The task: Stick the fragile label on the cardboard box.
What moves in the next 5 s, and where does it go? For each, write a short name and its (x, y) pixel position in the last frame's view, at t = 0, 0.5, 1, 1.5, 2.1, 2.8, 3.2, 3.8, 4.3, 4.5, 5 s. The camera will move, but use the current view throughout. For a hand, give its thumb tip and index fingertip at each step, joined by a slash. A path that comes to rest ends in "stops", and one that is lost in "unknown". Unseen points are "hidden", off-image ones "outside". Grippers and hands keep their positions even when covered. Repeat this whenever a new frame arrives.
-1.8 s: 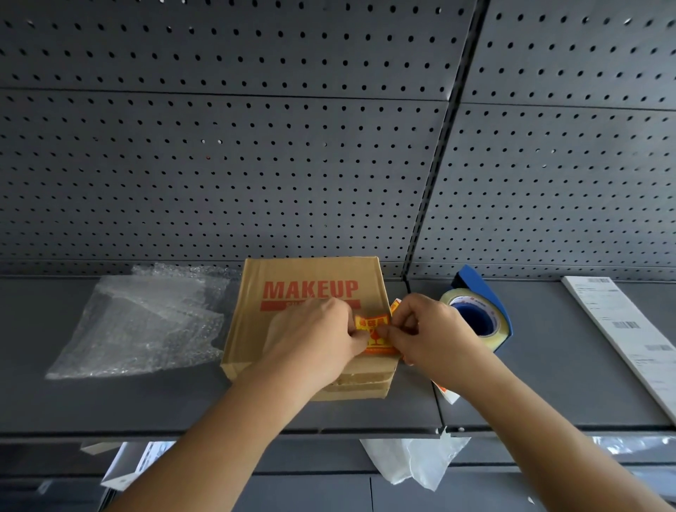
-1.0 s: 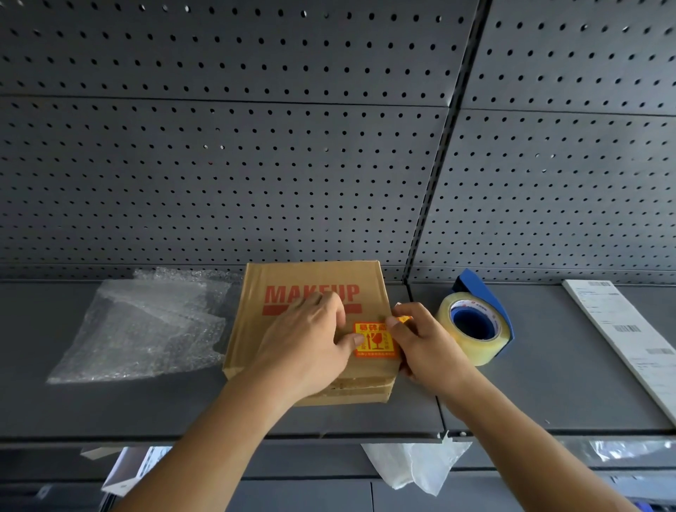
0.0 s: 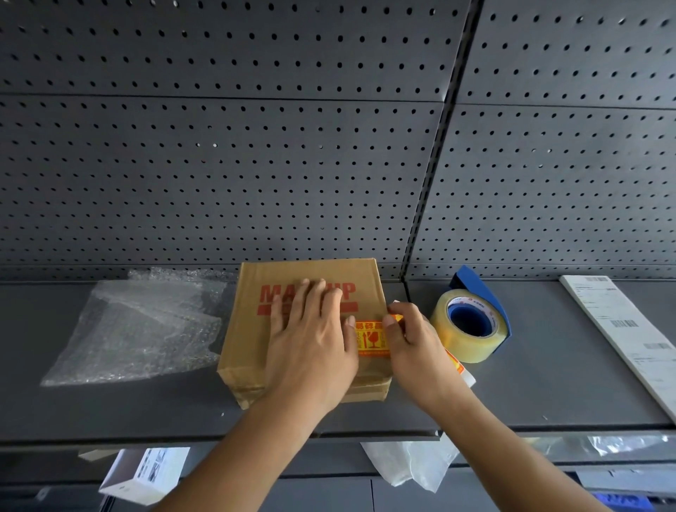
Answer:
brown MAKEUP cardboard box: (306, 328) (306, 328) (310, 330) (298, 306) (301, 315) (299, 323) (300, 324) (305, 318) (293, 312) stops
yellow-red fragile label: (371, 338) (371, 338) (371, 339) (357, 352) (350, 381) (304, 403) hidden hidden hidden hidden hidden
left hand: (347, 314)/(336, 287) (347, 315)/(338, 280) (267, 305)/(260, 305) (260, 324)/(246, 292) (259, 365)/(234, 334) (245, 327)/(227, 299) (231, 289)/(280, 275) (299, 392)/(267, 338) (216, 334)/(214, 312) (210, 325)/(219, 302) (230, 345)/(221, 308)
right hand: (389, 309)/(385, 307) (391, 310)/(385, 311) (362, 312)/(363, 302) (348, 338)/(364, 275) (382, 368)/(384, 310) (403, 298)/(373, 294) (392, 360)/(359, 349) (350, 213)/(328, 227) (392, 291)/(366, 280) (386, 323)/(374, 298) (348, 338)/(369, 279)

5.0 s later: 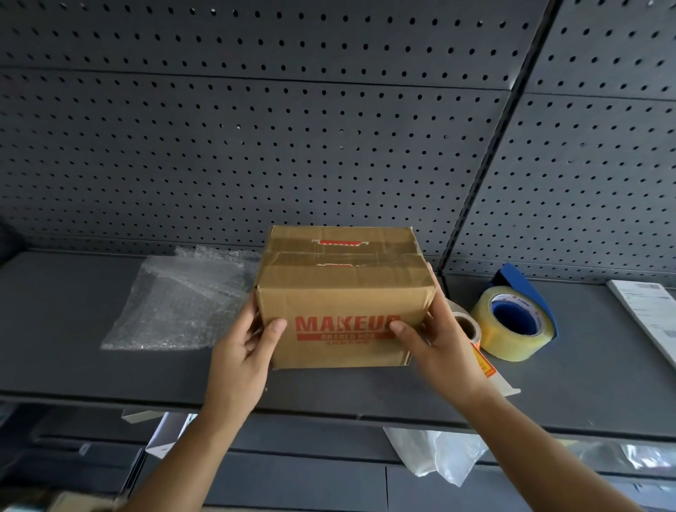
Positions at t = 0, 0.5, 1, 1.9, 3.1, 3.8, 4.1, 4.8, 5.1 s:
brown MAKEUP cardboard box: (342, 297) (346, 316) (345, 322) stops
yellow-red fragile label: (484, 364) (484, 364) (484, 364) (467, 391) (508, 319) (535, 335) (544, 293) (489, 302) (460, 320)
roll of fragile labels: (463, 331) (463, 331) (463, 331) (475, 344) (514, 342) (501, 342) (497, 341) (476, 334) (476, 334)
left hand: (282, 323)/(272, 287) (280, 280)/(282, 278) (298, 269)/(285, 287) (405, 327)/(407, 321) (435, 320)/(444, 320) (431, 328)/(443, 323) (434, 328)/(448, 320) (417, 283)/(424, 307) (395, 307)/(402, 312)
right hand: (395, 325)/(419, 269) (404, 289)/(403, 282) (391, 278)/(399, 296) (449, 381)/(457, 387) (454, 324)/(449, 305) (474, 310)/(464, 319) (525, 275)/(516, 286) (440, 310)/(439, 307) (438, 309)/(434, 302)

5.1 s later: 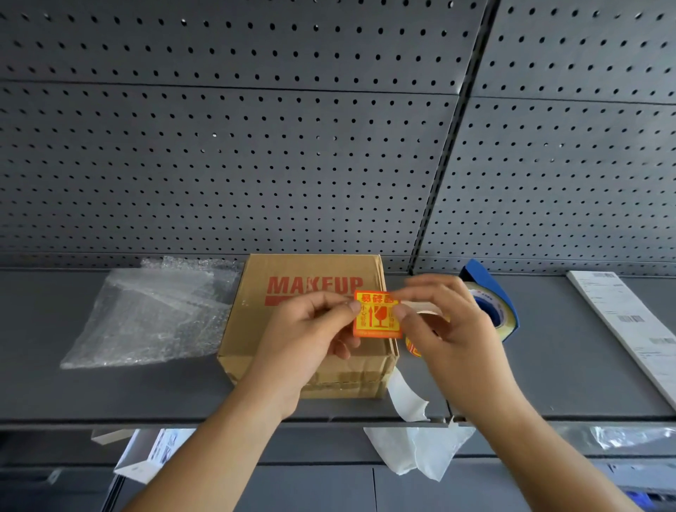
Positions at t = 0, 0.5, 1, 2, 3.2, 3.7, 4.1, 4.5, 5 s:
brown MAKEUP cardboard box: (311, 324) (311, 324) (311, 324) (311, 324) (311, 322) (309, 285) (316, 305) stops
yellow-red fragile label: (377, 315) (375, 330) (374, 334) (372, 334) (375, 335) (369, 333) (364, 361) stops
left hand: (354, 307)/(361, 312) (363, 317)/(353, 330) (362, 321)/(349, 331) (352, 313)/(339, 275) (262, 304)/(268, 308) (267, 324)/(241, 273) (274, 361)/(248, 315) (261, 349)/(238, 303) (218, 244)/(264, 265)
right hand: (394, 307)/(389, 300) (387, 320)/(391, 305) (386, 325)/(391, 313) (392, 314)/(383, 305) (367, 309)/(359, 304) (370, 318)/(370, 269) (372, 352)/(380, 309) (373, 344)/(383, 304) (372, 345)/(371, 335)

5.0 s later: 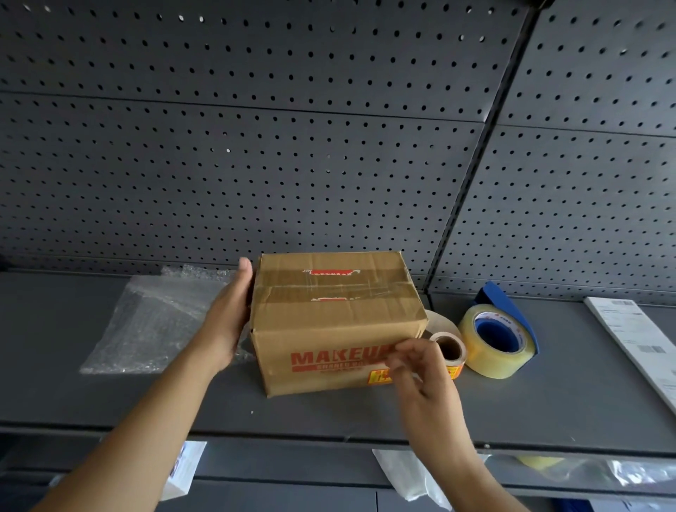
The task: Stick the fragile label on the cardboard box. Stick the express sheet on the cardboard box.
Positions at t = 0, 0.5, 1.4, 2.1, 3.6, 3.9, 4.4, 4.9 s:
brown MAKEUP cardboard box: (336, 320) (332, 326) (313, 327) stops
yellow-red fragile label: (381, 376) hidden hidden (373, 306) stops
white express sheet with barcodes: outside outside outside outside (600, 397) (606, 383) (598, 392) (593, 386)
folded stack of express sheets: (642, 345) (642, 345) (642, 345) outside (609, 377) (620, 364) (622, 354) (616, 356)
left hand: (246, 257)/(287, 279) (270, 341)/(276, 310) (450, 334)/(467, 321) (586, 413)/(596, 415) (534, 406)/(536, 410) (568, 358)/(573, 368) (567, 353)/(575, 344) (546, 315)/(558, 323)
right hand: (393, 365)/(393, 355) (388, 301)/(371, 290) (653, 357)/(637, 340) outside (640, 408)/(622, 421) (648, 413)/(627, 415) (622, 365)/(623, 327) (572, 339)/(564, 321)

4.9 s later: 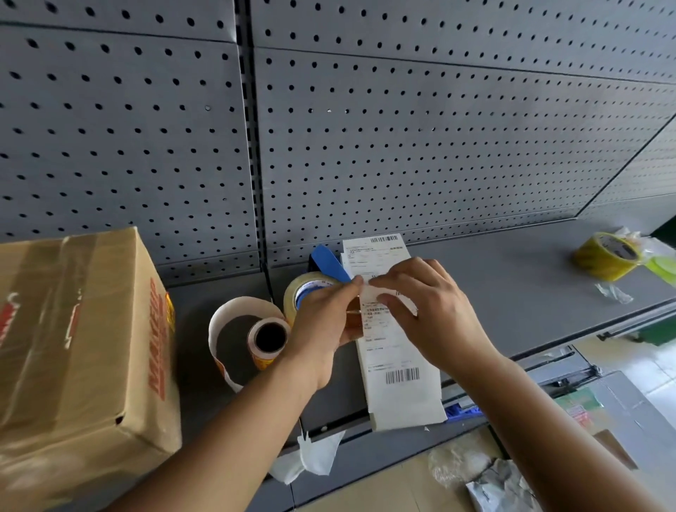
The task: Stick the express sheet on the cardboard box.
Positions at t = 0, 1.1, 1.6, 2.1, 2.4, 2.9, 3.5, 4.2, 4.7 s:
white express sheet with barcodes: (397, 346) (411, 338) (421, 271) (382, 322) (383, 329) (380, 343) (379, 343) (384, 349) (374, 364)
folded stack of express sheets: (389, 327) (389, 330) (389, 337) (392, 332) (393, 333) (389, 343) stops
left hand: (359, 277)/(372, 283) (360, 288)/(375, 285) (400, 346)/(407, 347) (360, 305)/(376, 291) (368, 303)/(379, 286) (356, 286)/(365, 280) (354, 281)/(368, 292) (363, 280)/(363, 290) (369, 276)/(378, 300)
right hand: (385, 296)/(377, 279) (385, 290)/(381, 273) (402, 220)/(396, 216) (394, 227)/(379, 223) (383, 274)/(374, 253) (382, 285)/(369, 264) (383, 291)/(373, 279) (377, 296)/(367, 294) (385, 296)/(382, 296)

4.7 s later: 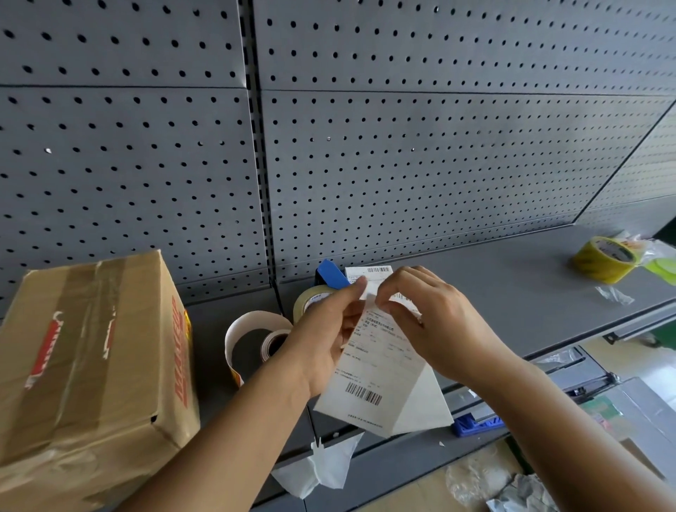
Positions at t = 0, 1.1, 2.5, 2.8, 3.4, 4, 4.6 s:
white express sheet with barcodes: (378, 364) (396, 285) (401, 231) (298, 304) (60, 325) (77, 328) (90, 337)
folded stack of express sheets: (399, 348) (397, 353) (380, 357) stops
left hand: (372, 285)/(380, 307) (363, 330)/(376, 332) (330, 298)/(332, 305) (233, 272)/(246, 236) outside (2, 312)/(14, 305) (21, 322)/(31, 313)
right hand: (387, 303)/(384, 303) (453, 222)/(443, 218) (464, 157)/(463, 146) (332, 202)/(311, 190) (129, 267)/(124, 257) (117, 281)/(126, 258) (123, 295)/(122, 281)

